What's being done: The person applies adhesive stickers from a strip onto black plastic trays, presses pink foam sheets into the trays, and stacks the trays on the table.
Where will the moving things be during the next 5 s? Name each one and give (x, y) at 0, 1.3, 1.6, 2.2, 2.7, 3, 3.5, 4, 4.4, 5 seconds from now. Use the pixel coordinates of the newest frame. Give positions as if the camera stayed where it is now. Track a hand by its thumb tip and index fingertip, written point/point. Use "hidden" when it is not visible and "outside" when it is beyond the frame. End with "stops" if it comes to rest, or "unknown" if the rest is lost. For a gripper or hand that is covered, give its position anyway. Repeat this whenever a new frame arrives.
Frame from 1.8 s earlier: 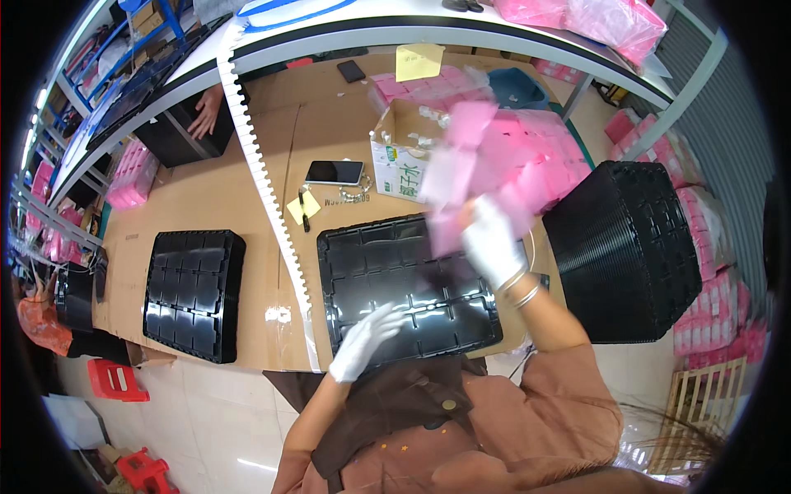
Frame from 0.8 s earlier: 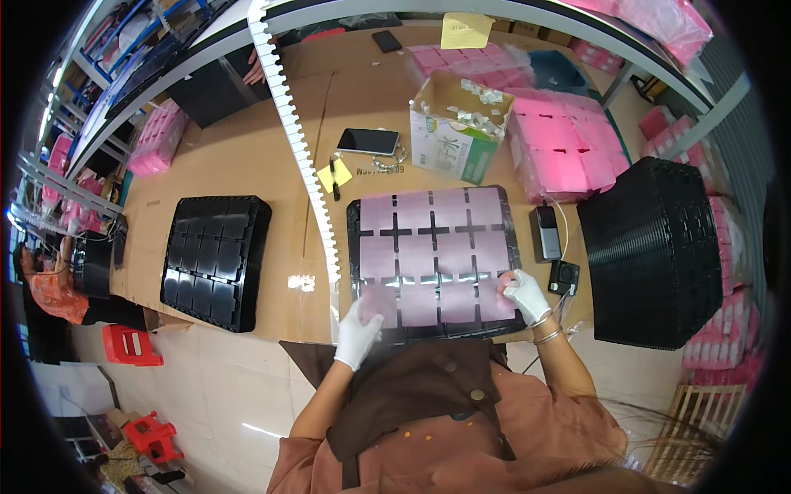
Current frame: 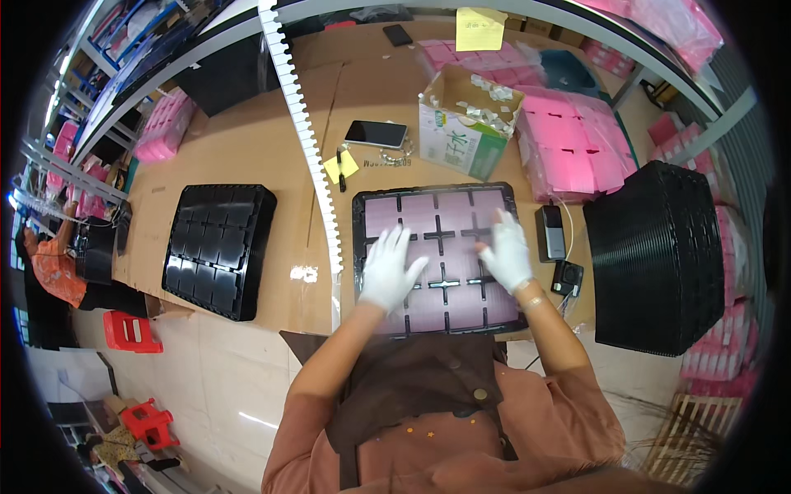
pink foam sheet: (441, 259) (442, 259) (441, 258) (439, 260) (121, 271) hidden hidden hidden hidden hidden
black plastic tray: (440, 262) (440, 261) (439, 259) (437, 261) (119, 275) (193, 245) (212, 239) (215, 246) stops
white sticker strip: (304, 133) (304, 133) (304, 133) (304, 133) (304, 133) (304, 133) (304, 133) (303, 149) (259, 172) (238, 178)
small white sticker: hidden hidden hidden hidden hidden hidden hidden hidden (342, 264) (383, 200)
left hand: (419, 262)/(401, 233) (377, 345)/(387, 325) (376, 342)/(387, 328) (376, 320)/(354, 302) (165, 414)/(151, 411) (220, 293)/(217, 282) (249, 288)/(243, 275) (346, 247)/(333, 241) (331, 251)/(333, 254) (312, 260)/(318, 262)
right hand: (484, 250)/(502, 222) (508, 335)/(509, 306) (508, 336)/(509, 313) (520, 305)/(536, 286) (489, 419)/(470, 387) (544, 471)/(503, 453) (510, 462)/(489, 436) (409, 279)/(408, 274) (346, 270)/(347, 268) (383, 209)/(386, 206)

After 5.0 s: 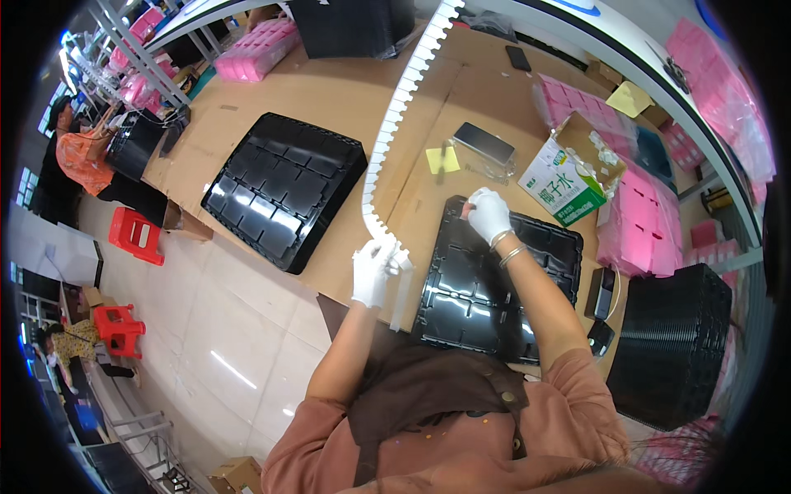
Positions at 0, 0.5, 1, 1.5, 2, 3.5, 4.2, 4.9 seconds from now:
white sticker strip: (389, 130) (403, 137) (409, 137) (392, 151) (418, 145) (438, 138) (434, 122) (424, 114)
small white sticker: hidden hidden (428, 261) (433, 293) (437, 322) stops
small white sticker: hidden hidden hidden hidden (426, 265) (568, 245) stops
left hand: (391, 240)/(394, 244) (407, 247)/(409, 248) (414, 246)/(419, 244) (396, 244)/(399, 243) (418, 251)/(421, 252) (453, 261)/(456, 262) (416, 248)/(417, 246) (411, 250)/(414, 242)
right hand: (468, 215)/(471, 214) (419, 256)/(419, 253) (432, 266)/(434, 263) (438, 321)/(439, 318) (428, 268)/(430, 265) (465, 272)/(471, 268) (550, 344)/(552, 342) (578, 264)/(575, 262)

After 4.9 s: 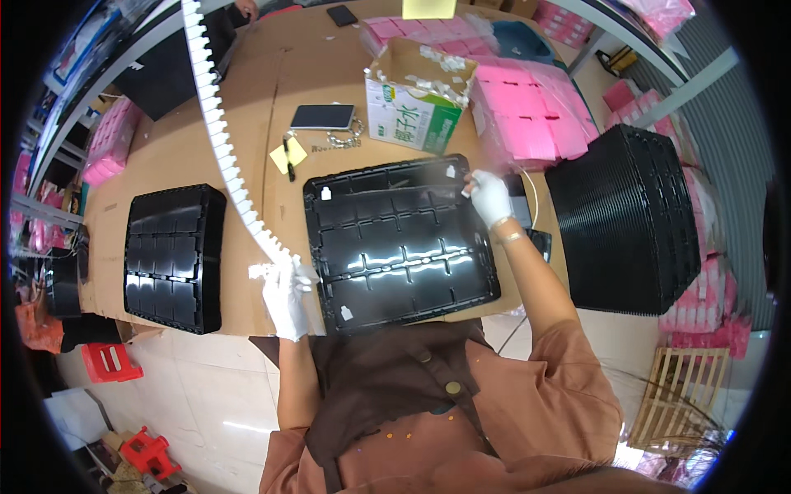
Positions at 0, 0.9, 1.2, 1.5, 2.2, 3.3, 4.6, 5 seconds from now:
pink foam sheet: (531, 109) (531, 109) (531, 109) (531, 109) (531, 109) (531, 109) (475, 159) (400, 228)
white sticker strip: (219, 138) (223, 152) (221, 160) (224, 158) (233, 174) (235, 143) stops
left hand: (283, 263)/(285, 253) (290, 269)/(298, 266) (290, 268)/(298, 266) (291, 272)/(300, 270) (290, 274)/(299, 271) (274, 308)/(265, 297) (388, 252)/(393, 232) (337, 257)/(342, 254)
right hand: (473, 185)/(469, 184) (459, 166)/(459, 167) (407, 171)/(403, 174) (337, 189)/(339, 188) (346, 187)/(342, 189) (396, 171)/(391, 174) (433, 208)/(432, 204) (472, 220)/(496, 202)

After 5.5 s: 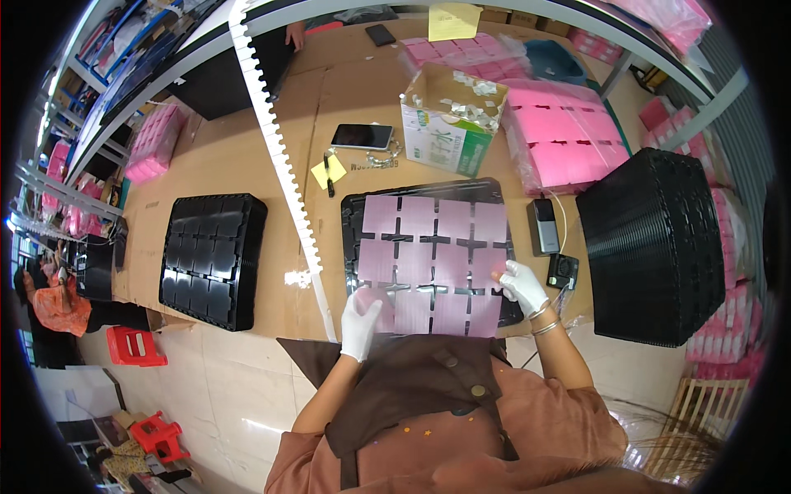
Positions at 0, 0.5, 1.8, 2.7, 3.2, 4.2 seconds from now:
left hand: (377, 303)/(366, 289) (377, 311)/(362, 291) (377, 316)/(364, 295) (379, 318)/(365, 295) (376, 322)/(357, 297) (419, 247)/(409, 217)
right hand: (493, 273)/(493, 273) (503, 246)/(505, 261) (484, 206)/(486, 196) (487, 285)/(511, 259) (506, 286)/(514, 276) (447, 238)/(466, 207)

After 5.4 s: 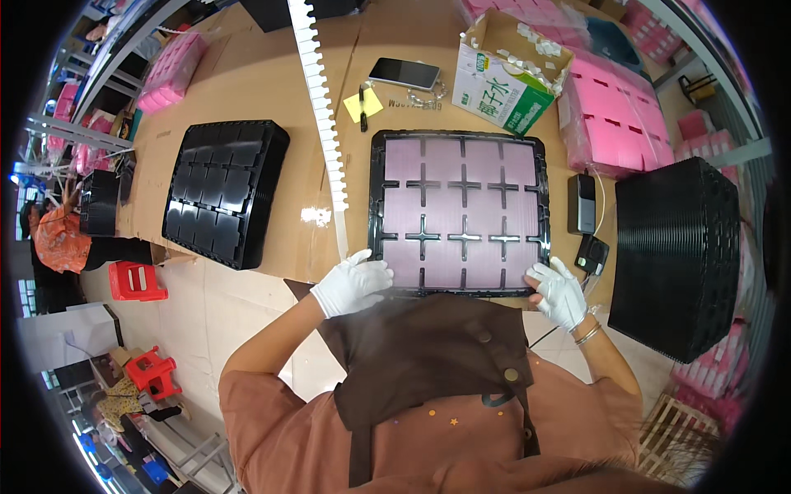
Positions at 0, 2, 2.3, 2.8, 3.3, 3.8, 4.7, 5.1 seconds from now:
black plastic tray: (460, 214) (406, 168) (106, 201) (191, 176) (213, 185) stops
pink foam sheet: (462, 212) (416, 172) (102, 208) hidden hidden hidden hidden hidden
left hand: (382, 298)/(392, 277) (308, 272)/(288, 241) (165, 389)/(148, 383) (218, 226)/(213, 211) (254, 226)/(245, 212) (339, 361)/(339, 360) (363, 307)/(362, 308) (386, 352)/(385, 352)
right hand: (529, 302)/(529, 273) (559, 261)/(549, 247) (547, 240)/(546, 236) (555, 243)/(551, 240) (556, 242)/(553, 238) (556, 238)/(553, 230) (557, 258)/(554, 262) (559, 261)/(558, 254)

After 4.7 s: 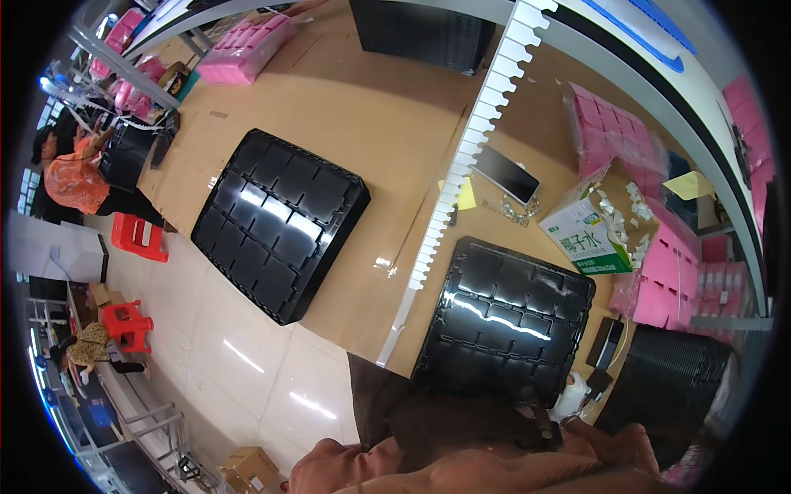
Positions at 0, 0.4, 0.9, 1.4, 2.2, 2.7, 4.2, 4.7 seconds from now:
white sticker strip: (471, 146) (471, 146) (471, 146) (471, 146) (471, 146) (471, 146) (435, 183) (428, 161)
left hand: (375, 355)/(373, 354) (380, 398)/(378, 397) (292, 381)/(304, 373) (295, 398)/(309, 382) (316, 395)/(288, 388) (381, 344)/(393, 332) (486, 345)/(502, 341) (450, 346)/(467, 336)
right hand: (568, 377)/(564, 379) (568, 378)/(570, 372) (398, 400)/(390, 384) (375, 433)/(367, 424) (363, 433)/(371, 427) (394, 437)/(390, 431) (537, 435)/(533, 426) (518, 420)/(515, 411)

